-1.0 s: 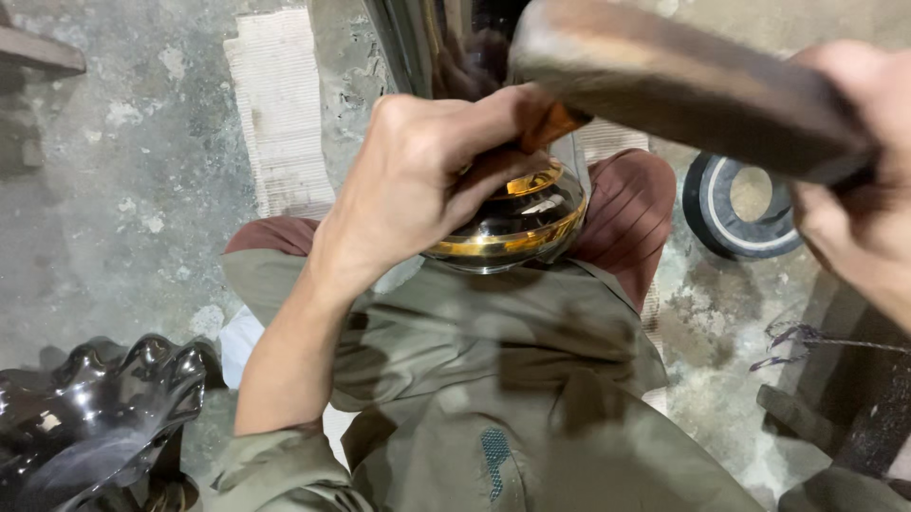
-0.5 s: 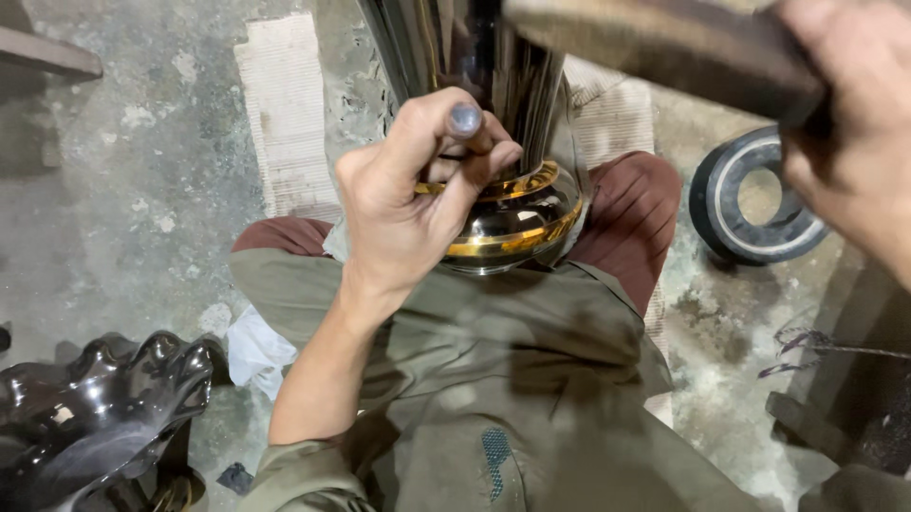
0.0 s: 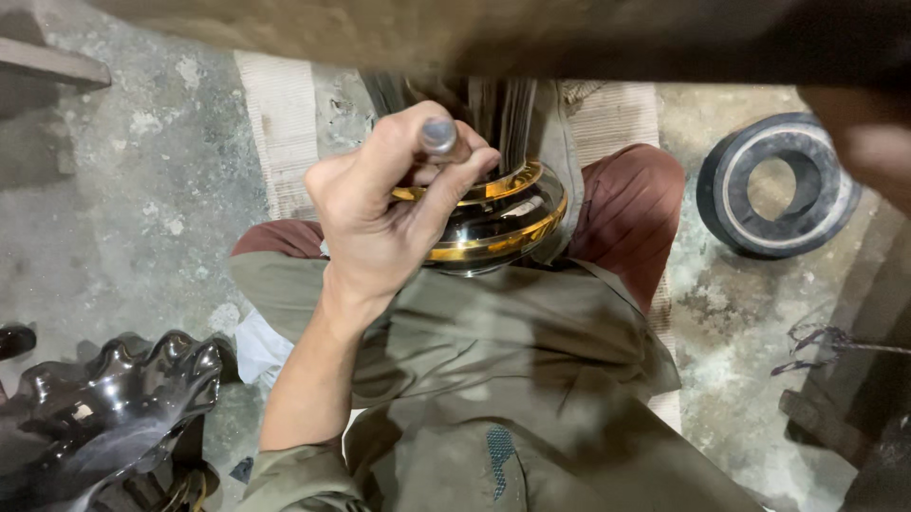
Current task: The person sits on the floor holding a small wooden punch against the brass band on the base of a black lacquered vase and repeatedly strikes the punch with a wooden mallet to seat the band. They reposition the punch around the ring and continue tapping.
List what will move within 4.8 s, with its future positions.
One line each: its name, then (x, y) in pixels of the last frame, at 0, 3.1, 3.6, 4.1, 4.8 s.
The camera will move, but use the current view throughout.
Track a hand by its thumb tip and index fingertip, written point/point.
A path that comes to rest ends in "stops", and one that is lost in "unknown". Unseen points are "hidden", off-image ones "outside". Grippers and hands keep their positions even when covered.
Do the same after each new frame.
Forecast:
small punch with orange wooden handle: (443, 144) (276, 109) (282, 109) (284, 108) (296, 123)
flat dark wooden mallet: (569, 31) hidden hidden hidden outside
black lacquered vase with brass bands: (477, 102) hidden hidden hidden (70, 67)
left hand: (476, 153)/(450, 140) (306, 105)/(283, 89) (308, 98)/(289, 90) (314, 100)/(296, 86) (335, 151)/(312, 118)

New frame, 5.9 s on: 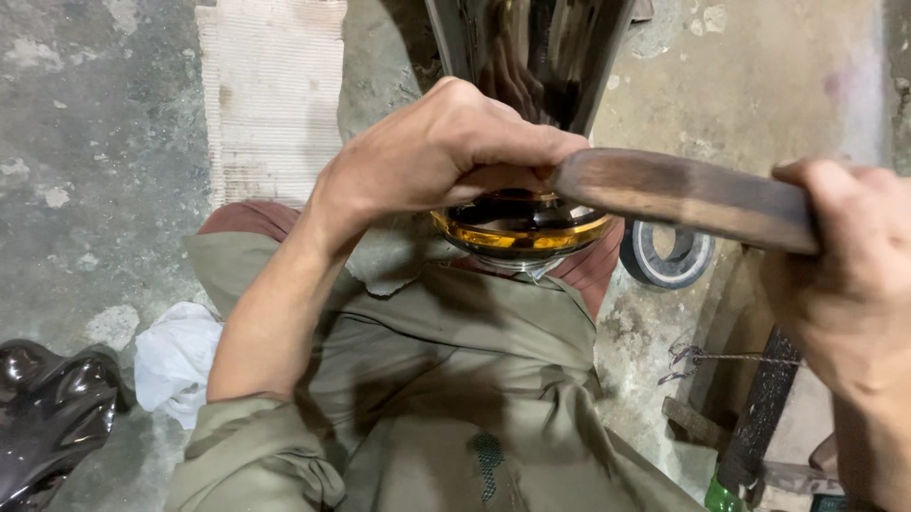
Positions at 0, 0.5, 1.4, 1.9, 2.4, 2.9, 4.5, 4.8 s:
small punch with orange wooden handle: (548, 176) (532, 143) (477, 139) (450, 137) (471, 139) (523, 154) (541, 154) (573, 191)
flat dark wooden mallet: (697, 199) (892, 189) (663, 121) (666, 23) (599, 51) (748, 106) (667, 167) (762, 209)
left hand: (537, 181)/(591, 150) (530, 162)/(553, 119) (514, 156)/(507, 142) (493, 147)/(462, 129) (503, 155)/(485, 149) (522, 173)/(542, 133) (518, 183)/(552, 139) (532, 196)/(591, 177)
right hand: (765, 208)/(780, 175) (801, 188)/(826, 160) (782, 138)/(758, 73) (766, 96)/(740, 32) (769, 91)/(746, 33) (792, 174)/(767, 114) (706, 200)/(710, 157) (729, 229)/(755, 178)

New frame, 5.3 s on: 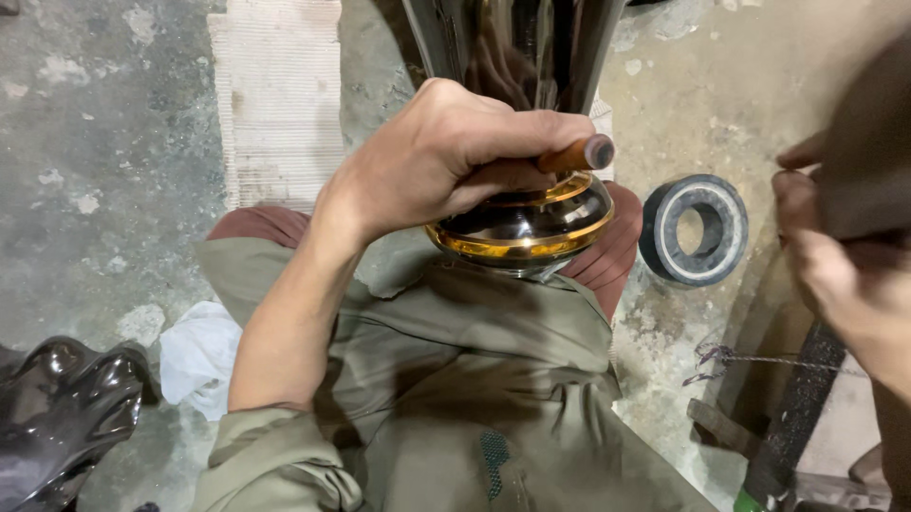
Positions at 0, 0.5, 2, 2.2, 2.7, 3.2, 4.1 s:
small punch with orange wooden handle: (572, 156) (542, 138) (482, 163) (498, 156) (541, 166) (573, 187) (570, 160)
flat dark wooden mallet: (868, 156) (861, 86) (636, 80) (678, 92) (715, 163) (804, 243) (847, 209)
left hand: (540, 179)/(579, 132) (532, 165)/(549, 119) (505, 166)/(491, 150) (518, 168)/(516, 137) (539, 179)/(571, 126) (525, 195)/(591, 168) (530, 189)/(595, 139)
right hand: (798, 215)/(808, 180) (876, 178)/(843, 138) (800, 99)/(780, 4) (799, 113)/(791, 17) (795, 195)/(801, 135) (772, 239)/(788, 203) (745, 224)/(787, 193)

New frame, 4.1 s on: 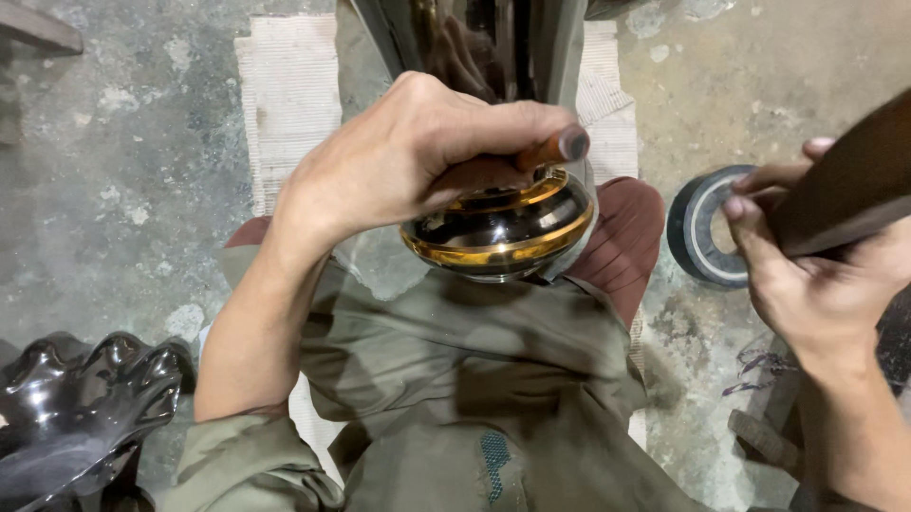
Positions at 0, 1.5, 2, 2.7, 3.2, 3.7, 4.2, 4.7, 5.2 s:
small punch with orange wooden handle: (548, 151) (500, 135) (447, 131) (472, 140) (510, 133) (568, 141) (570, 149) (596, 118) (612, 139)
flat dark wooden mallet: (847, 185) (719, 91) (687, 8) (618, 60) (686, 94) (711, 160) (690, 210) (617, 162) (816, 158)
left hand: (518, 179)/(564, 131) (511, 153)/(497, 98) (499, 136)/(460, 122) (501, 143)/(477, 122) (510, 148)/(501, 118) (563, 158)/(597, 115) (545, 159)/(592, 126) (548, 131)/(624, 97) (545, 150)/(622, 123)
right hand: (746, 206)/(784, 172) (780, 154)/(824, 54) (784, 84)/outside (775, 89)/outside (804, 129)/(781, 50) (775, 190)/(797, 143) (726, 212)/(743, 183) (641, 201)/(650, 145) (713, 179)/(748, 151)

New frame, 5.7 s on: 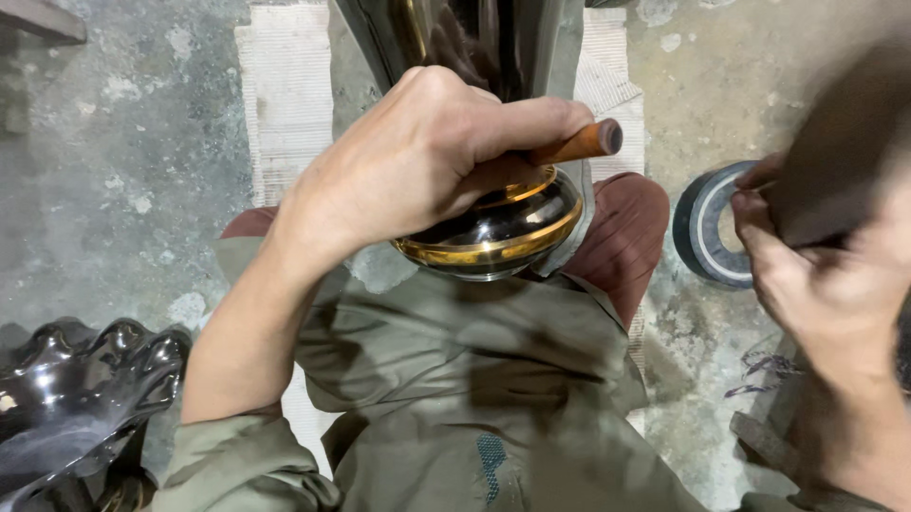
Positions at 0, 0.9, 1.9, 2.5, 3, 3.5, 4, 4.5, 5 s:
small punch with orange wooden handle: (572, 145) (473, 122) (452, 160) (488, 149) (518, 139) (569, 165) (583, 186) (595, 110) (613, 135)
flat dark wooden mallet: (840, 149) (754, 109) (633, 103) (625, 90) (702, 97) (717, 174) (743, 253) (708, 225) (608, 186)
left hand: (530, 170)/(573, 126) (487, 145)/(480, 104) (468, 164)/(455, 142) (471, 159)/(473, 140) (505, 167)/(524, 120) (536, 171)/(575, 140) (543, 183)/(596, 164) (554, 135)/(632, 97) (555, 156)/(630, 116)
right hand: (758, 214)/(796, 152) (791, 187)/(814, 90) (766, 133)/(757, 48) (741, 121)/(740, 44) (741, 142)/(757, 74) (745, 208)/(756, 166) (697, 243)/(731, 220) (670, 252)/(710, 224) (613, 222)/(633, 162)

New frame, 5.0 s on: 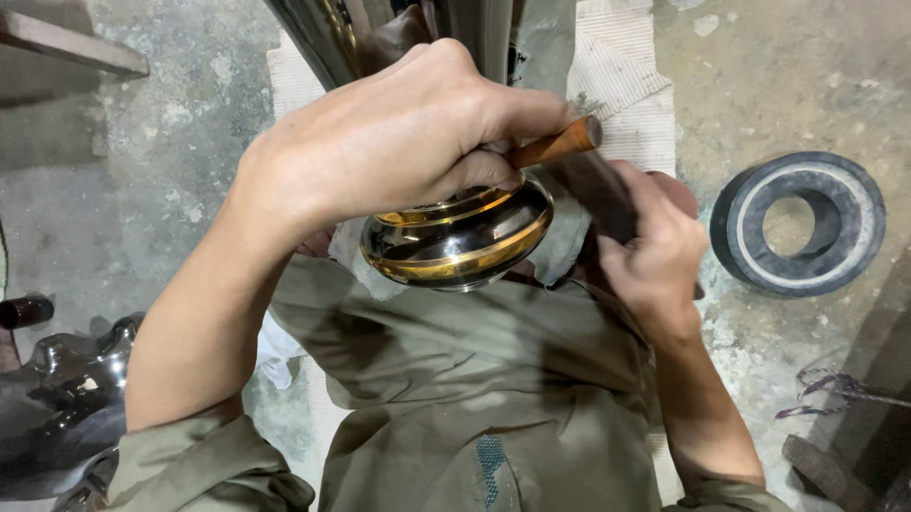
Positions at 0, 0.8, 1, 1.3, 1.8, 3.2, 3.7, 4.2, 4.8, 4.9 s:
small punch with orange wooden handle: (552, 145) (560, 167) (560, 159) (547, 150) (513, 141) (480, 162) (538, 149) (560, 166) (560, 143) (564, 155)
flat dark wooden mallet: (598, 188) (680, 188) (692, 178) (732, 146) (779, 126) (649, 104) (759, 162) (776, 195) (654, 181) (597, 207)
left hand: (499, 168)/(567, 126) (517, 166)/(554, 158) (518, 170)/(566, 143) (517, 172)/(539, 140) (496, 174)/(509, 128) (483, 176)/(483, 139) (512, 170)/(523, 145) (497, 177)/(540, 159) (516, 169)/(560, 125) (532, 175)/(569, 138)
right hand: (607, 223)/(620, 162) (683, 213)/(722, 184) (716, 210)/(731, 178) (748, 199)/(758, 155) (752, 184)/(753, 136) (721, 156)/(736, 92) (723, 206)/(732, 166) (671, 232)/(694, 212) (618, 236)/(643, 191) (597, 241)/(610, 188)

